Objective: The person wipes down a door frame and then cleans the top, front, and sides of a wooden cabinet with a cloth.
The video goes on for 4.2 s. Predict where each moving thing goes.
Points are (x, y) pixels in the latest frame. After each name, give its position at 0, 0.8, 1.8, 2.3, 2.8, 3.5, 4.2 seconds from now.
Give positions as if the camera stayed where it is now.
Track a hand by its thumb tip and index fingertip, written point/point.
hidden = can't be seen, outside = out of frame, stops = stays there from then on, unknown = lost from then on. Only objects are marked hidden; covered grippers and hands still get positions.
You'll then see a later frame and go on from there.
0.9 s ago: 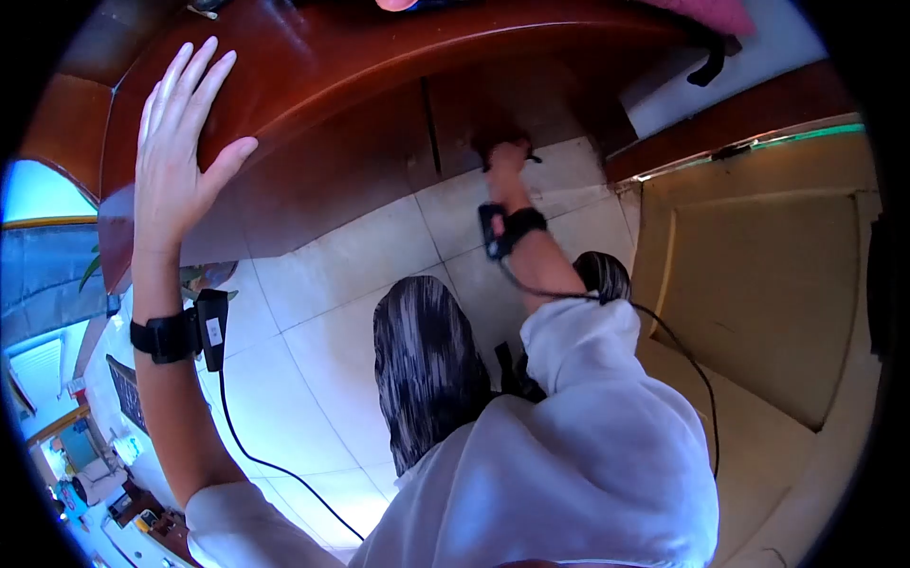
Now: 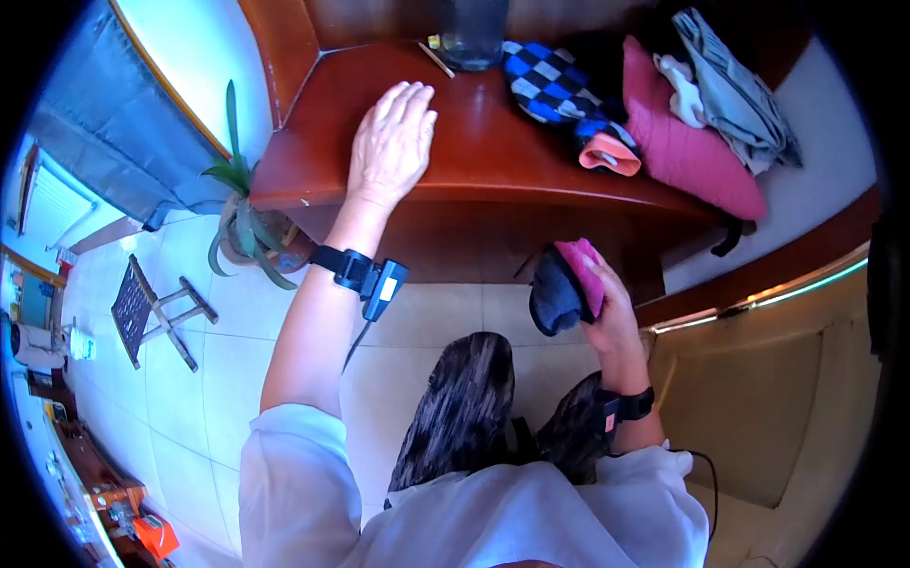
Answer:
pink and black cleaning cloth: (564, 285) (561, 322) (599, 376) (611, 358) (597, 342) (586, 333) (510, 510)
left hand: (432, 115)/(426, 89) (475, 175)/(472, 116) (476, 203)/(499, 132) (478, 200)/(504, 132) (491, 200)/(507, 135) (493, 209)/(506, 139) (500, 219)/(522, 153)
right hand: (591, 257)/(571, 241) (577, 299)/(566, 291) (613, 355)/(595, 345) (629, 335)/(613, 330) (617, 325)/(592, 317) (597, 327)/(578, 322) (525, 508)/(517, 497)

